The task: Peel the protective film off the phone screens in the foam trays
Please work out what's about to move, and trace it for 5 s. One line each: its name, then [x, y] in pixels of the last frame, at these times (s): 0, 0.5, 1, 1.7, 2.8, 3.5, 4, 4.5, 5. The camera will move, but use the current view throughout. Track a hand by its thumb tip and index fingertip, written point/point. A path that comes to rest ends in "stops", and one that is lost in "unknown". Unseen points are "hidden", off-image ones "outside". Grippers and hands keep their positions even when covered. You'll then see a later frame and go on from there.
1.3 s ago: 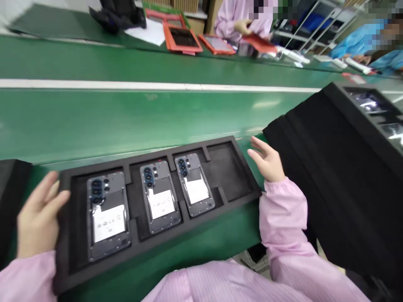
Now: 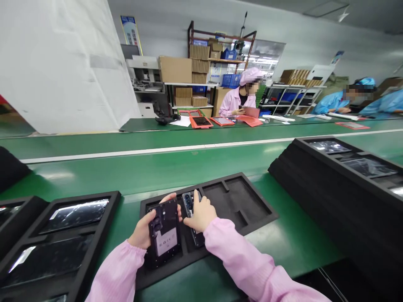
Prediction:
bunch of three black phones: [176, 228] [189, 220] [206, 235] [190, 211] [196, 237] [196, 232] [196, 231] [197, 229] [199, 230]
left hand: [159, 208]/[172, 198] [179, 189]/[181, 183] [206, 261]/[207, 206] [205, 217]/[166, 184] [214, 248]/[195, 199] [213, 237]/[195, 198] [213, 237]/[196, 196] [215, 234]/[196, 195] [217, 237]/[198, 195]
right hand: [187, 221]/[197, 192] [181, 231]/[188, 186] [196, 200]/[192, 219] [195, 237]/[185, 187] [192, 249]/[191, 204] [194, 246]/[191, 198] [196, 249]/[191, 198] [197, 248]/[191, 198] [199, 251]/[193, 198]

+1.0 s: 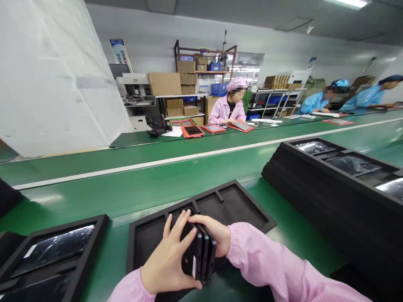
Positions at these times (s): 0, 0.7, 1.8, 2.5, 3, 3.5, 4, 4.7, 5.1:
bunch of three black phones: [200, 253] [181, 228] [189, 258] [188, 252] [188, 251] [190, 249] [192, 249] [190, 251] [189, 253]
left hand: [200, 286]/[196, 223] [196, 236]/[152, 203] [206, 271]/[183, 217] [204, 259]/[183, 215] [204, 259]/[184, 213] [205, 255]/[184, 212] [208, 258]/[186, 212] [205, 255]/[185, 213] [204, 256]/[185, 214]
right hand: [187, 216]/[184, 238] [186, 260]/[174, 203] [183, 275]/[180, 222] [184, 272]/[180, 216] [187, 275]/[180, 215] [188, 273]/[180, 215] [191, 276]/[182, 215] [191, 279]/[181, 215] [190, 282]/[182, 218]

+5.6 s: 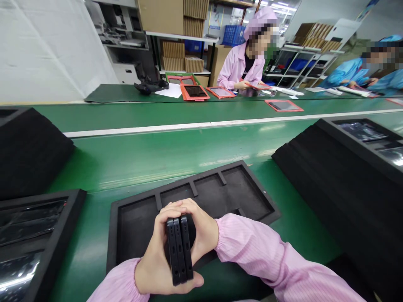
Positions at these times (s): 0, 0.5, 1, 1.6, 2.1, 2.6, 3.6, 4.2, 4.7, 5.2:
bunch of three black phones: [179, 249] [181, 247] [182, 246] [182, 250] [182, 245] [182, 245] [178, 253] [179, 255] stops
left hand: [204, 280]/[181, 215] [204, 273]/[181, 212] [206, 274]/[182, 212] [206, 277]/[183, 215] [205, 270]/[182, 211] [205, 271]/[182, 212] outside/[179, 220] outside/[183, 222] outside/[181, 224] outside/[181, 223]
right hand: [178, 286]/[176, 212] [180, 286]/[177, 210] [181, 286]/[176, 211] [184, 289]/[177, 213] [184, 285]/[176, 210] [181, 285]/[176, 210] [179, 291]/[173, 214] [180, 289]/[173, 214] [181, 296]/[172, 215] [184, 296]/[171, 215]

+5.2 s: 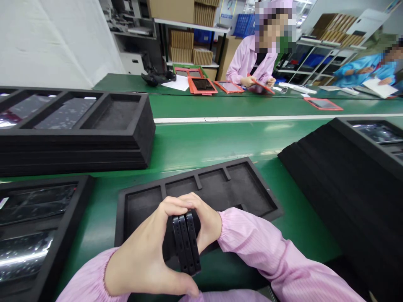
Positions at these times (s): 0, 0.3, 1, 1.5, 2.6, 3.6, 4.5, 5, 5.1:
left hand: [199, 298]/[189, 212] [199, 301]/[188, 213] outside/[187, 218] outside/[188, 219] [201, 297]/[190, 218] [199, 290]/[189, 213] [188, 265]/[189, 206] [185, 266]/[188, 213] [184, 266]/[188, 214]
right hand: [189, 280]/[178, 205] [188, 281]/[179, 205] [187, 283]/[179, 208] [185, 282]/[179, 208] [184, 278]/[178, 207] [188, 279]/[179, 205] [186, 271]/[180, 202] [186, 279]/[180, 207] [184, 280]/[180, 208]

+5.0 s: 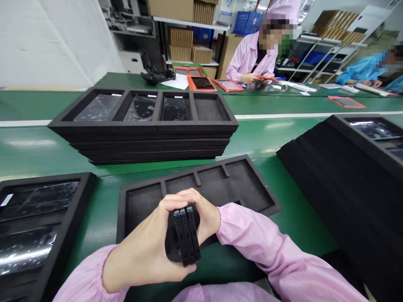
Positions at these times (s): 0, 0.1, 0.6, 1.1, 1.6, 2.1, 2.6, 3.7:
bunch of three black phones: [186, 236] [186, 237] [185, 238] [185, 239] [185, 240] [185, 240] [186, 243] [189, 217]
left hand: [184, 256]/[187, 206] [184, 256]/[188, 207] [184, 256]/[188, 208] [184, 254]/[189, 209] [183, 254]/[189, 210] [184, 255]/[189, 209] [185, 256]/[191, 213] [206, 249]/[211, 258]
right hand: [186, 268]/[179, 201] [183, 269]/[179, 202] [183, 268]/[180, 201] [184, 268]/[179, 203] [183, 268]/[179, 204] [181, 263]/[179, 204] [185, 271]/[178, 206] [183, 223]/[174, 193]

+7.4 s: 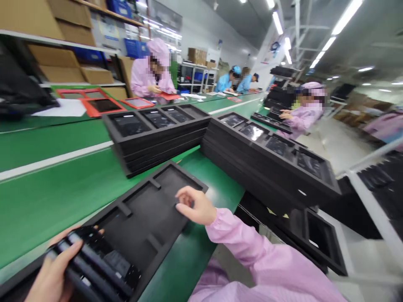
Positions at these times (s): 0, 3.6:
right hand: [179, 210]/[178, 200] [215, 216]/[211, 211]

